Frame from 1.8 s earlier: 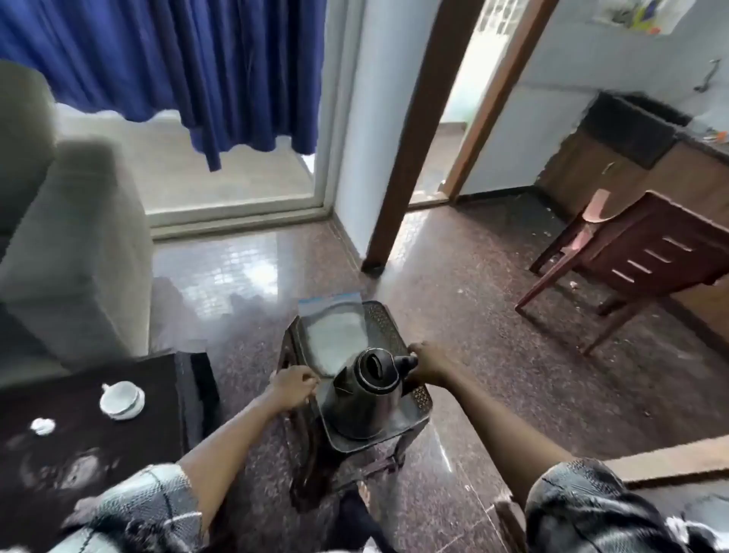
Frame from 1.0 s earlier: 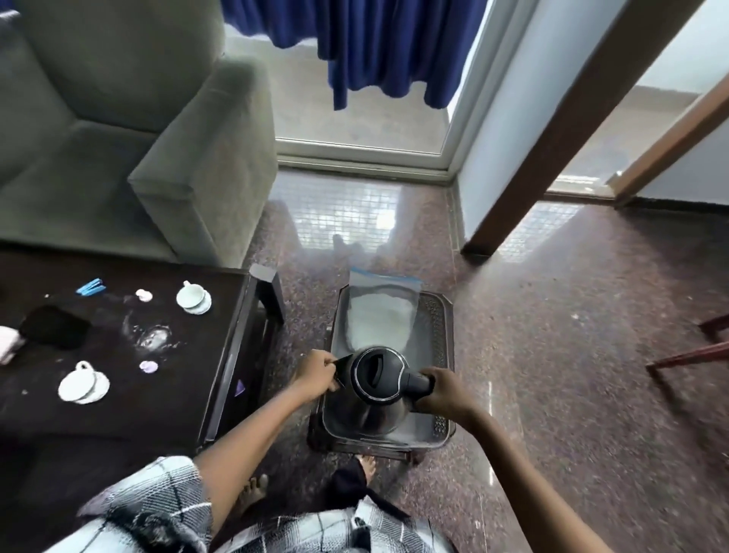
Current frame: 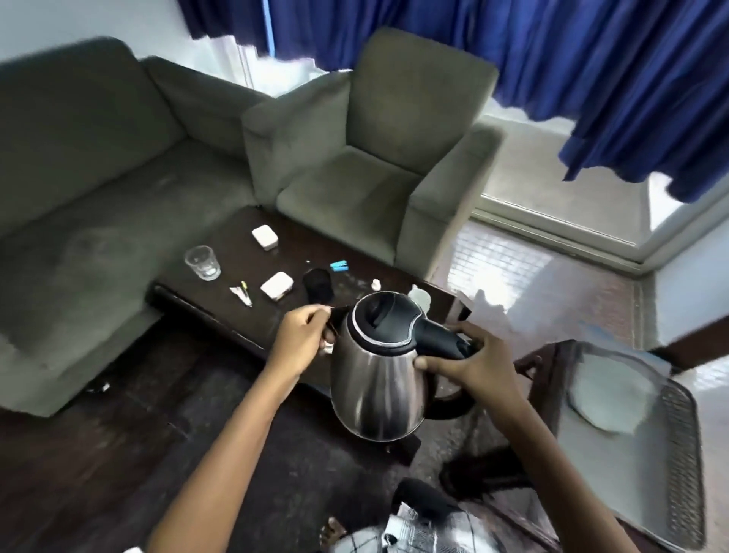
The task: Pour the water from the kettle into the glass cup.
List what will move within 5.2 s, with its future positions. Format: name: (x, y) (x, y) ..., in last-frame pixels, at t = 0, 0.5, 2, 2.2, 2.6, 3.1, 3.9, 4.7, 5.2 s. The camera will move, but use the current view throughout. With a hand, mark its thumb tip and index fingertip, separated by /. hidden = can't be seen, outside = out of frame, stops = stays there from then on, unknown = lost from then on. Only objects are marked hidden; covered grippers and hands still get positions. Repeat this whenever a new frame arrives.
steel electric kettle with black handle: (383, 367) (238, 295) (164, 229) (168, 232) (173, 242) stops
left hand: (324, 310)/(338, 320) (191, 260)/(204, 263) (173, 239)/(182, 235) (179, 254)/(192, 236) (183, 259)/(195, 243) stops
right hand: (414, 367)/(432, 339) (251, 285)/(278, 268) (162, 231)/(182, 228) (167, 235)/(184, 230) (172, 243)/(190, 240) (174, 242)/(194, 240) (172, 239)/(191, 237) stops

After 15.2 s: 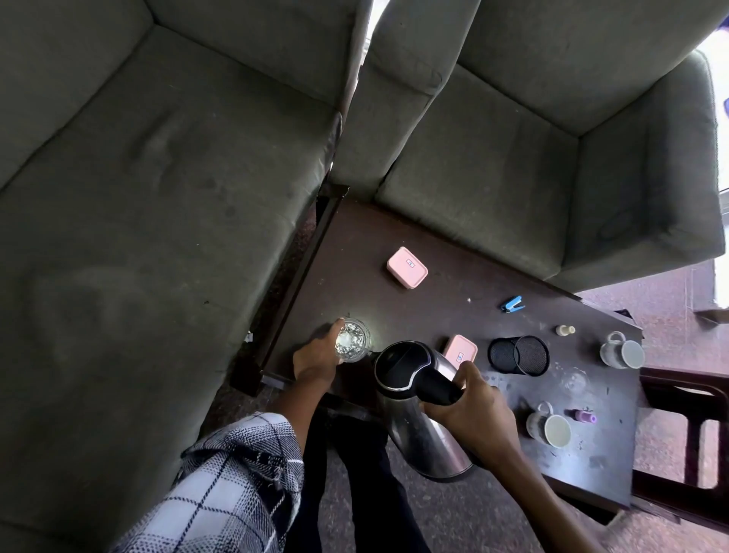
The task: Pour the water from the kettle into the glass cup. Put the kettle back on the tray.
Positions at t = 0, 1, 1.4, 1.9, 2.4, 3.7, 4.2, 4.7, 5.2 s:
steel electric kettle with black handle: (418, 409) (415, 412) (415, 410) (416, 407) (414, 400) outside outside outside outside
left hand: (338, 356)/(339, 318) (336, 354)/(340, 317) (336, 354)/(340, 318) (338, 356)/(340, 317) (335, 354)/(340, 318) (640, 452)/(652, 454) outside outside outside
right hand: (421, 400)/(455, 387) (415, 402)/(451, 389) (416, 400)/(451, 387) (417, 398)/(452, 385) (421, 404)/(455, 387) outside outside outside outside

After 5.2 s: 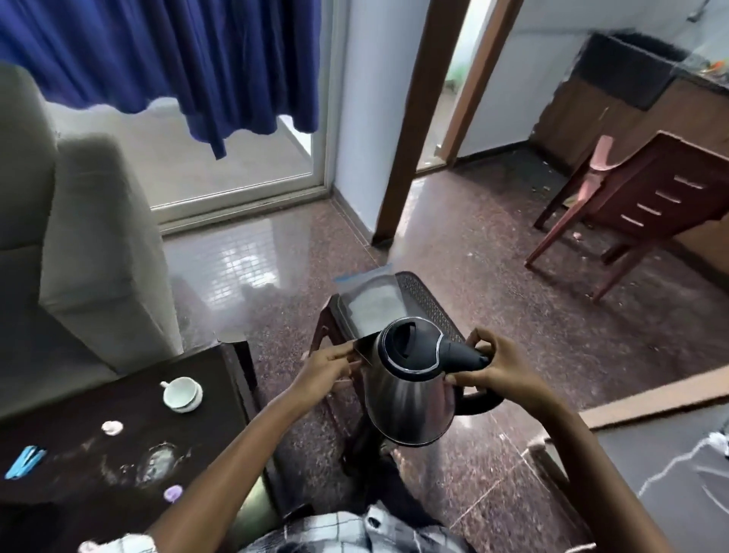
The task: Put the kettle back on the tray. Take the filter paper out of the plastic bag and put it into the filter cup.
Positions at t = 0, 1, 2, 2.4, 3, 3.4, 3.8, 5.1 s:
steel electric kettle with black handle: (410, 380) (431, 345) (426, 341) (426, 341) (426, 341) hidden hidden hidden
clear zip bag with blue seal: (372, 300) (372, 300) (374, 301) (337, 301) outside outside outside outside
left hand: (345, 367)/(365, 338) (411, 364)/(395, 351) (352, 321)/(350, 315) (362, 310)/(302, 307) outside outside outside outside
right hand: (445, 385)/(468, 359) (465, 341)/(454, 321) (389, 285)/(389, 282) (363, 280)/(367, 279) (139, 532)/outside outside outside outside

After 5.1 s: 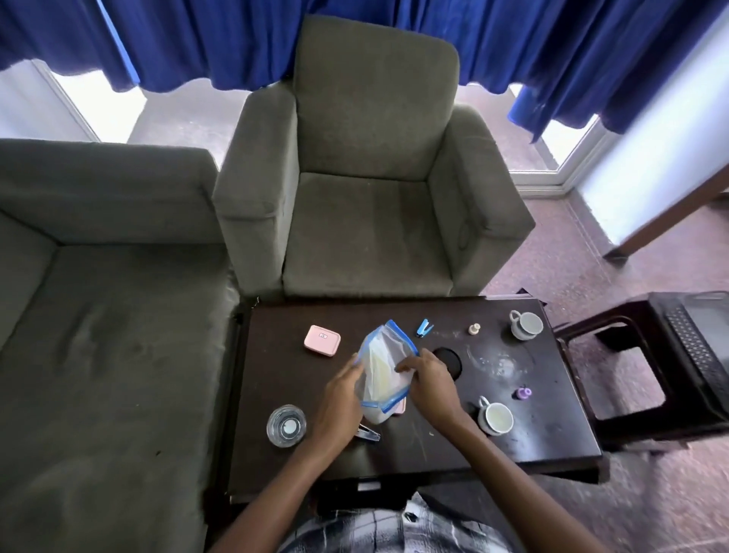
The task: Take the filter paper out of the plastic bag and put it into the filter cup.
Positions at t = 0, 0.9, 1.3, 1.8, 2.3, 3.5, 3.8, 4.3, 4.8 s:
clear zip bag with blue seal: (385, 371) (387, 361) (368, 356) (356, 351) (297, 355) (332, 355) stops
white filter paper: hidden (399, 356) (400, 352) (424, 331) (422, 328) (449, 325) (443, 325) (430, 327) (417, 323)
left hand: (348, 386)/(364, 358) (380, 380)/(375, 330) (374, 376)/(362, 332) (348, 367)/(333, 331) (317, 347)/(314, 333) (435, 312)/(435, 298) (419, 315)/(426, 309) (416, 322)/(412, 305) (406, 324)/(380, 279)
right hand: (415, 375)/(398, 368) (405, 349)/(411, 357) (418, 337)/(426, 344) (452, 324)/(449, 319) (447, 322)/(426, 317) (471, 330)/(459, 319) (469, 325)/(454, 312) (468, 331)/(459, 312) (432, 333)/(433, 337)

